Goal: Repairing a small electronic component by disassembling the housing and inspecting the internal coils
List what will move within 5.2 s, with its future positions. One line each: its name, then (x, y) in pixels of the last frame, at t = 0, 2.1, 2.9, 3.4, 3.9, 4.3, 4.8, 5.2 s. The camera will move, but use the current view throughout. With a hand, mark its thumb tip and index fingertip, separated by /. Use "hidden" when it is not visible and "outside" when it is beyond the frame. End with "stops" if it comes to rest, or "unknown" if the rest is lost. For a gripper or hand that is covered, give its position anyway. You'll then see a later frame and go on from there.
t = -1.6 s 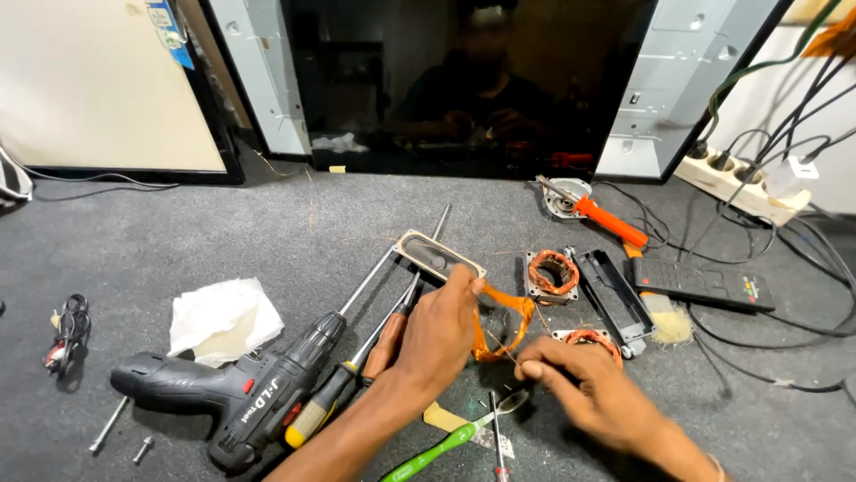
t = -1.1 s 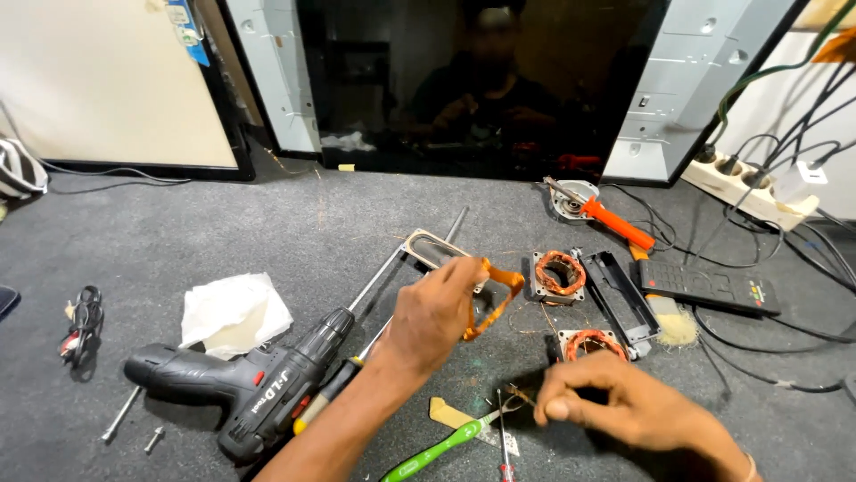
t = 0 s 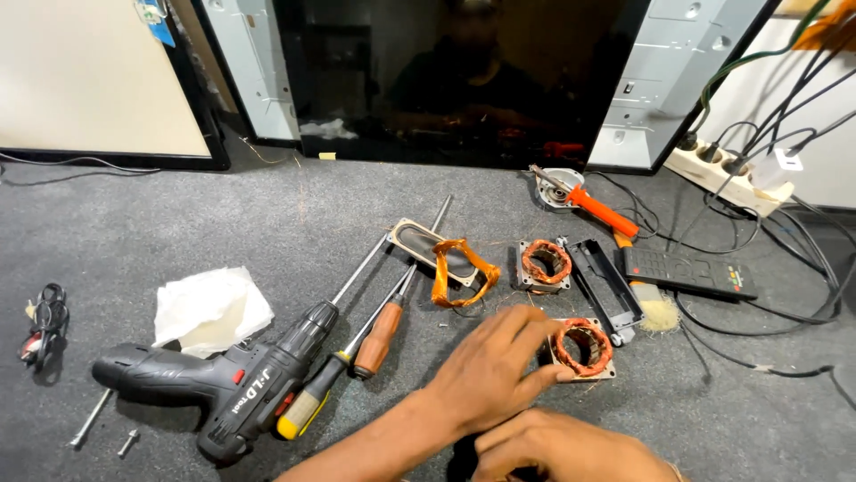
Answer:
green and white toothbrush: hidden (469, 458) (413, 397) (439, 345) hidden hidden hidden hidden
left hand: (567, 372)/(562, 330) outside (444, 370)/(456, 343) (449, 340)/(459, 328) (454, 339)/(459, 331) stops
right hand: outside (554, 330)/(527, 317) (550, 332)/(526, 318) stops

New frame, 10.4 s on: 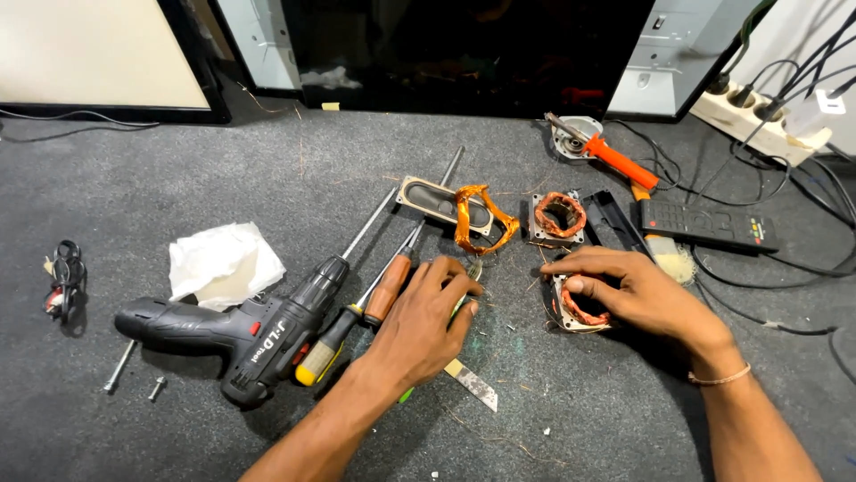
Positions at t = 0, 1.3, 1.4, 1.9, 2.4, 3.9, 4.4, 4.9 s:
left hand: (473, 306)/(475, 294) (473, 308)/(476, 296) (472, 309)/(476, 296) (473, 309)/(475, 296) (476, 305)/(475, 305) (531, 381)/(514, 364) (577, 334)/(568, 321) (600, 382)/(584, 383)
right hand: (567, 285)/(541, 273) (567, 285)/(540, 273) (566, 286)/(539, 273) (566, 285)/(541, 273) (563, 282)/(541, 270) (573, 284)/(545, 270) (576, 283)/(549, 268) (578, 272)/(563, 271)

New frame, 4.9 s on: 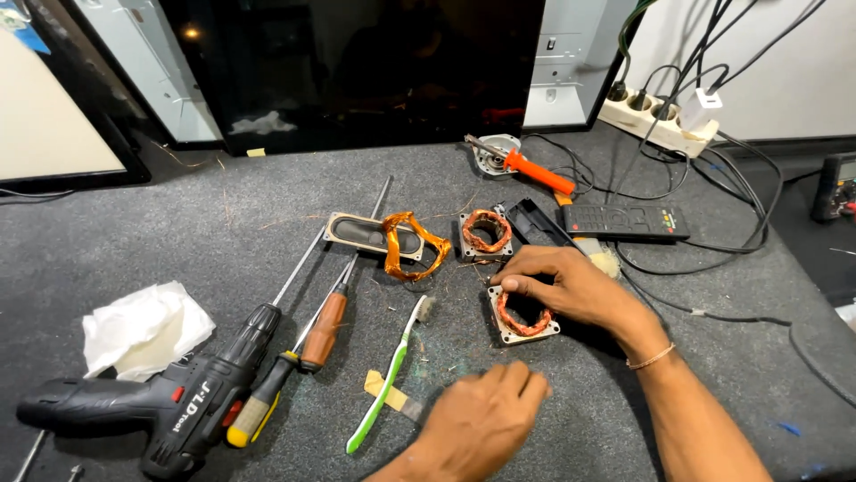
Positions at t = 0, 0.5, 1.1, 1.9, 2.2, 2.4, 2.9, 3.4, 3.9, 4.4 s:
square motor stator with copper windings: (523, 313) (523, 313) (521, 312) (522, 313) (523, 312) (521, 312) (520, 311) (520, 311) (521, 311) (516, 332)
left hand: (540, 392)/(527, 395) (544, 387)/(525, 390) (415, 267)/(406, 252) (537, 358)/(512, 371) (526, 382)/(503, 388) (517, 387)/(489, 397) (479, 341)/(459, 352) (474, 325)/(464, 333) (477, 317)/(464, 321) (470, 307)/(451, 314)
right hand: (503, 286)/(493, 286) (511, 289)/(493, 287) (499, 272)/(497, 288) (503, 275)/(498, 285) (503, 276)/(509, 289) (502, 278)/(504, 289) (498, 281)/(514, 293) (499, 268)/(497, 276) (506, 367)/(493, 288) (523, 379)/(479, 309)

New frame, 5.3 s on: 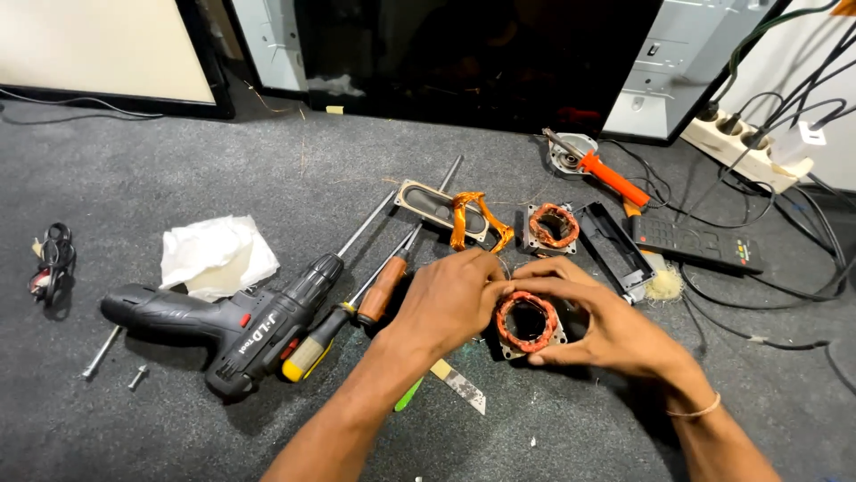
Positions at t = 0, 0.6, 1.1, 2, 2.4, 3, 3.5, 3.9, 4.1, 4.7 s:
square motor stator with copper windings: (530, 324) (531, 322) (525, 330) (549, 285) (564, 278) (558, 282) (551, 278) (546, 276) (548, 273) (552, 270)
left hand: (503, 283)/(498, 288) (515, 283)/(504, 287) (507, 289)/(489, 303) (532, 323)/(515, 317) (546, 331)/(536, 324) (541, 335)/(535, 325) (534, 321)/(534, 323) (533, 324)/(528, 316) (538, 330)/(532, 316) (540, 353)/(563, 296)
right hand: (532, 366)/(507, 283) (542, 362)/(532, 277) (532, 362)/(514, 293) (517, 314)/(548, 252) (530, 299)/(562, 246) (543, 319)/(554, 258) (555, 310)/(550, 241) (550, 292)/(568, 235) (560, 285)/(571, 232) (568, 280)/(560, 234)

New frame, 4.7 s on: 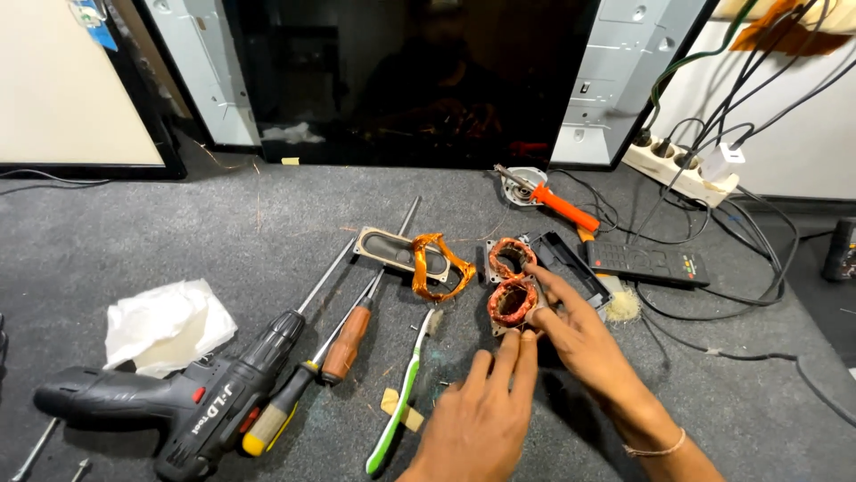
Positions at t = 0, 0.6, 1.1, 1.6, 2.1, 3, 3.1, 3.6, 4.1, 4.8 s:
square motor stator with copper windings: (516, 304) (516, 309) (516, 309) (529, 296) (540, 302) (547, 292) (557, 279) (581, 298) (554, 344) (521, 355)
left hand: (511, 392)/(526, 333) (554, 390)/(543, 357) (563, 397)/(562, 376) (512, 344)/(517, 324) (502, 345)/(500, 344) (495, 340)/(495, 341) (498, 346)/(497, 347) (506, 338)/(485, 372) (497, 329)/(478, 357) (495, 339)/(483, 367)
right hand: (532, 313)/(520, 268) (533, 319)/(519, 273) (537, 321)/(520, 272) (547, 306)/(537, 262) (567, 300)/(538, 265) (573, 284)/(542, 264) (591, 264)/(555, 261) (609, 254)/(525, 284) (569, 286)/(502, 318) (508, 356)/(489, 328)

